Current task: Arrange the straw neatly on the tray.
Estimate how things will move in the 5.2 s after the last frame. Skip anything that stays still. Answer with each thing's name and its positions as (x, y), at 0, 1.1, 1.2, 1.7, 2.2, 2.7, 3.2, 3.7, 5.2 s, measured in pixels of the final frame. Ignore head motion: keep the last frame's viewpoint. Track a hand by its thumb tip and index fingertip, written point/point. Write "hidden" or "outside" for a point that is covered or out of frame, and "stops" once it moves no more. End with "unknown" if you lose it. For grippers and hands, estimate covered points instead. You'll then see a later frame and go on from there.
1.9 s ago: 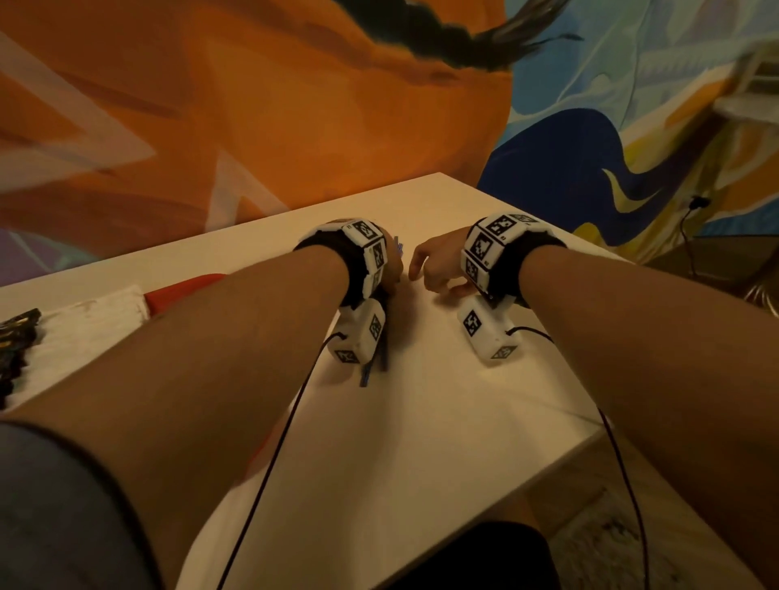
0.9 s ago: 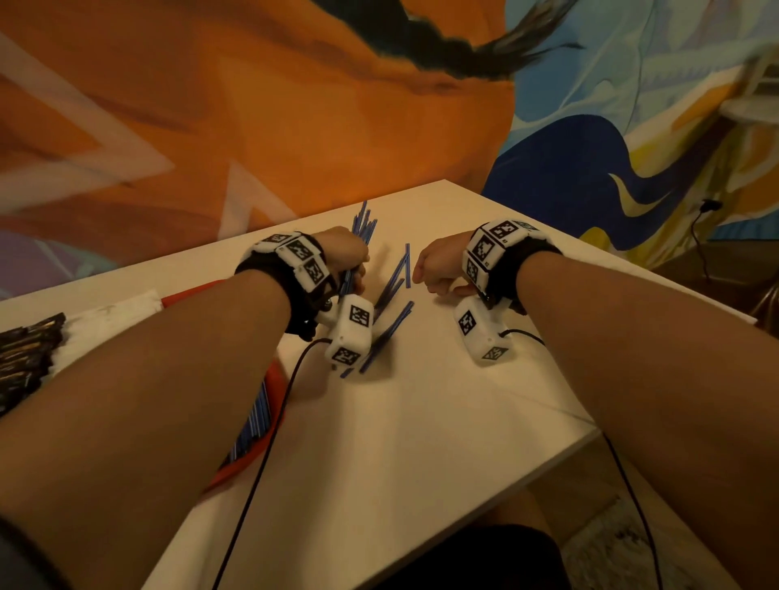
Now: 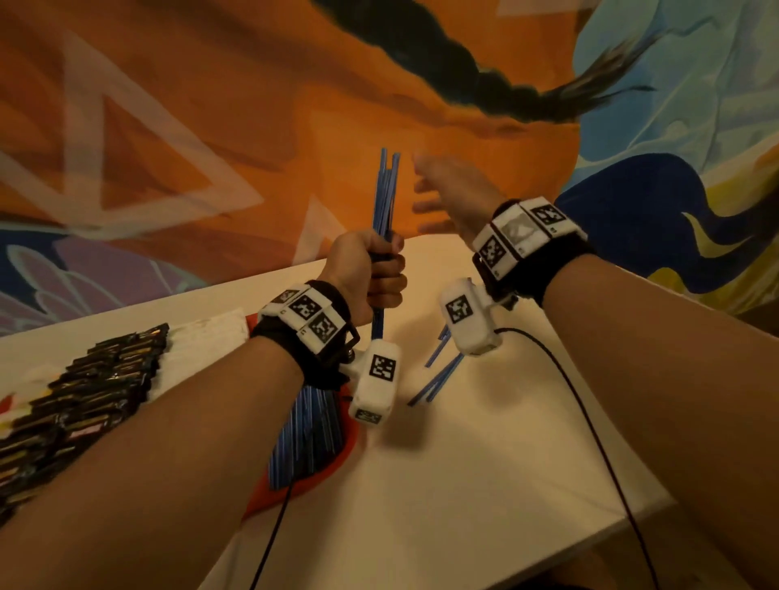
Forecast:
bundle of blue straws: (383, 241) (313, 216) (304, 213) (235, 221) (287, 240) (325, 235) (305, 234) (308, 235) (314, 254)
left hand: (388, 257)/(395, 252) (310, 162)/(313, 211) (300, 159)/(307, 208) (206, 176)/(228, 206) (279, 194)/(300, 234) (352, 206)/(354, 237) (314, 205)/(323, 235) (316, 192)/(316, 227) (323, 213)/(331, 257)
right hand: (416, 153)/(414, 171) (338, 288)/(333, 311) (335, 281)/(333, 312) (369, 301)/(371, 335) (355, 240)/(356, 275) (352, 275)/(344, 256) (353, 309)/(355, 282) (360, 326)/(350, 327) (334, 313)/(343, 299)

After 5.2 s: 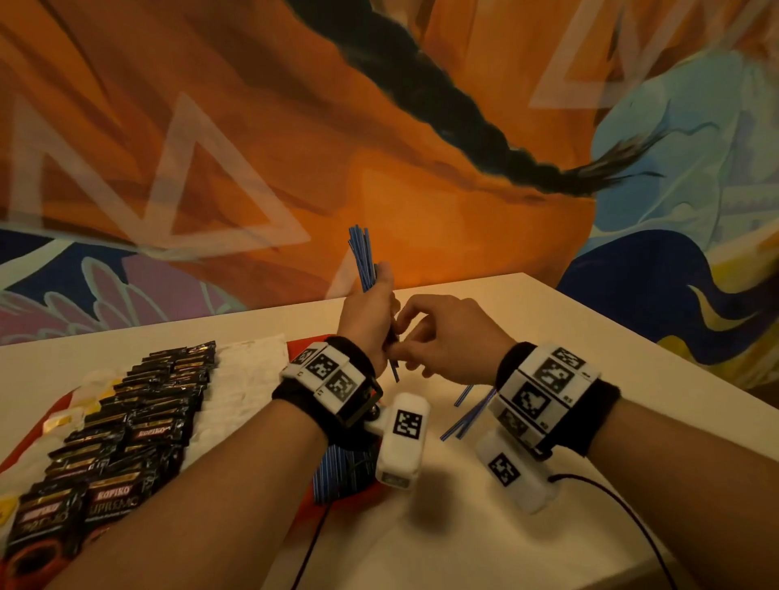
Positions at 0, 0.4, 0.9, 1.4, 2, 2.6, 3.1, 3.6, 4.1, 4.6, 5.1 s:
bundle of blue straws: (372, 294) (402, 305) (477, 356) (488, 360) (491, 372) (479, 349) (495, 379) (497, 381) (395, 307) (272, 279) (222, 285)
few loose blue straws: (469, 408) (469, 408) (469, 408) (469, 408) (586, 384) (595, 370) (588, 384) (586, 376) (506, 316) hidden hidden
left hand: (385, 261)/(388, 299) (427, 300)/(410, 324) (506, 398)/(463, 377) (492, 399)/(474, 385) (478, 386)/(469, 392) (469, 367)/(459, 370) (484, 405)/(471, 396) (480, 403)/(472, 405) (410, 298)/(417, 305) (291, 241)/(304, 286) (212, 243)/(240, 280)
right hand: (390, 348)/(398, 336) (512, 374)/(506, 369) (504, 356)/(490, 334) (520, 370)/(523, 362) (533, 387)/(548, 379) (559, 377)/(557, 374) (535, 391)/(551, 389) (543, 382)/(557, 378) (477, 309)/(456, 316) (305, 287)/(308, 288) (269, 317)/(267, 300)

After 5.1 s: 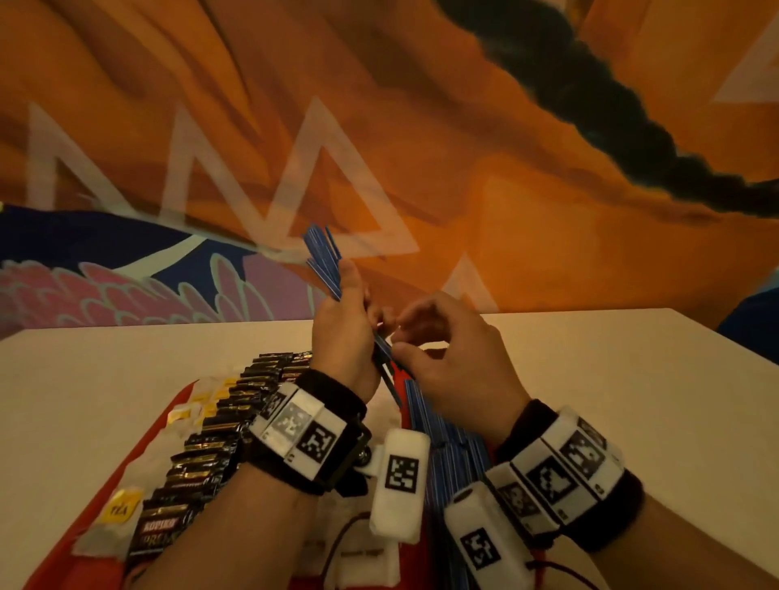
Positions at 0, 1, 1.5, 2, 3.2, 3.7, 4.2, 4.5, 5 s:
bundle of blue straws: (351, 304) (423, 325) (423, 346) (441, 350) (434, 314) (430, 309) (430, 283) (408, 323) (414, 478)
left hand: (343, 255)/(368, 299) (447, 333)/(414, 353) (439, 358)/(418, 329) (460, 377)/(439, 318) (414, 256)/(424, 292) (392, 249)/(393, 289) (438, 263)/(439, 286) (416, 298)/(432, 309) (423, 467)/(440, 486)
right hand: (396, 345)/(398, 328) (453, 238)/(437, 281) (436, 367)/(430, 355) (438, 350)/(470, 363) (433, 259)/(421, 253) (449, 312)/(434, 306) (451, 322)/(435, 299) (427, 412)/(415, 312) (476, 451)/(471, 441)

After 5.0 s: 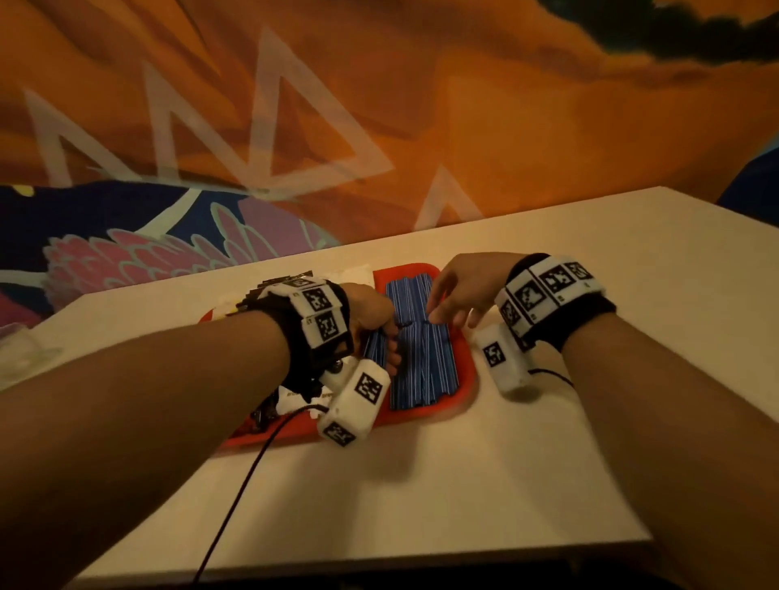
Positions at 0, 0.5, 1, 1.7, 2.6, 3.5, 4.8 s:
bundle of blue straws: (377, 343) (374, 356) (372, 364) (370, 281) (391, 298) hidden hidden
left hand: (387, 336)/(397, 345) (389, 354)/(388, 354) (376, 346)/(370, 348) (380, 272)/(382, 276) (396, 284)/(379, 279) (339, 288)/(339, 284) (285, 404)/(341, 389)
right hand: (428, 318)/(428, 314) (436, 318)/(436, 314) (435, 320)/(435, 316) (437, 318)/(437, 315) (442, 314)/(441, 310) (395, 334)/(391, 324) (372, 362)/(365, 364)

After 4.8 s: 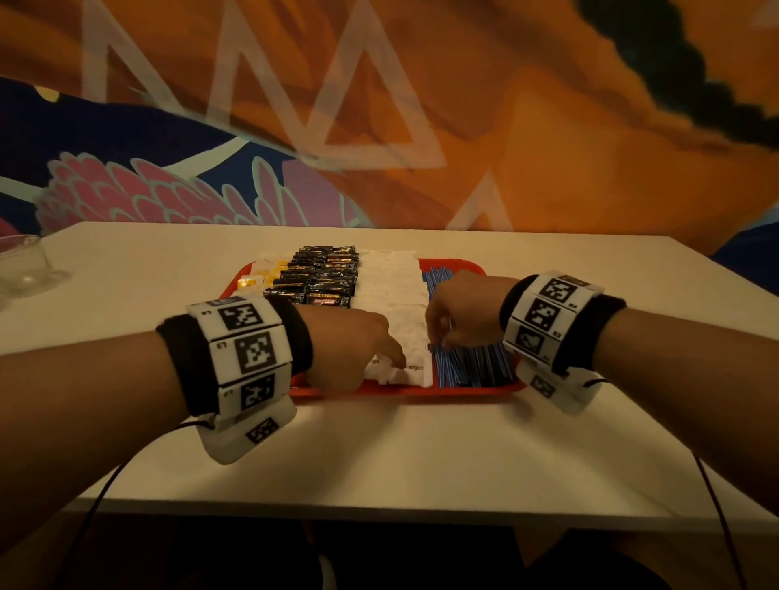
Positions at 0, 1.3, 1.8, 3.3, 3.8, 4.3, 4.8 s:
red tray of sachets and straws: (359, 319) (359, 319) (359, 319) (362, 300) (357, 271) (344, 262) (350, 265)
left hand: (359, 365)/(407, 361) (270, 288)/(279, 273) (273, 286)/(279, 272) (228, 371)/(214, 355) (247, 318)/(227, 305) (237, 301)/(219, 287) (240, 299)/(225, 282)
right hand: (439, 340)/(429, 341) (434, 294)/(440, 285) (427, 298)/(431, 287) (463, 375)/(499, 344) (428, 316)/(465, 294) (409, 298)/(445, 273) (407, 297)/(443, 272)

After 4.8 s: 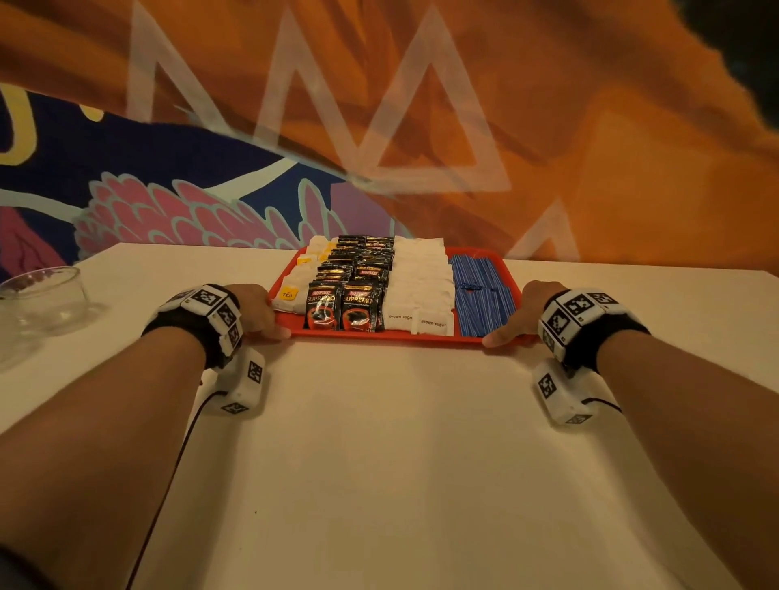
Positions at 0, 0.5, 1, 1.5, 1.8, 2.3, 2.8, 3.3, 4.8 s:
red tray of sachets and straws: (396, 292) (395, 273) stops
clear glass cup: (7, 331) (7, 331) (7, 331) (7, 331) outside outside outside outside (496, 252)
clear glass cup: (49, 300) (49, 300) (49, 300) (49, 300) (48, 302) (51, 305) (54, 307) (44, 310) (573, 254)
left hand: (290, 341)/(271, 319) (240, 294)/(214, 267) outside outside outside outside outside outside (516, 270)/(518, 277)
right hand: (483, 348)/(523, 318) (366, 280)/(407, 248) (111, 289)/(134, 285) (74, 303)/(65, 283) (78, 306)/(68, 291) (76, 316)/(67, 273) (95, 312)/(61, 289) (52, 315)/(59, 334) (579, 264)/(570, 279)

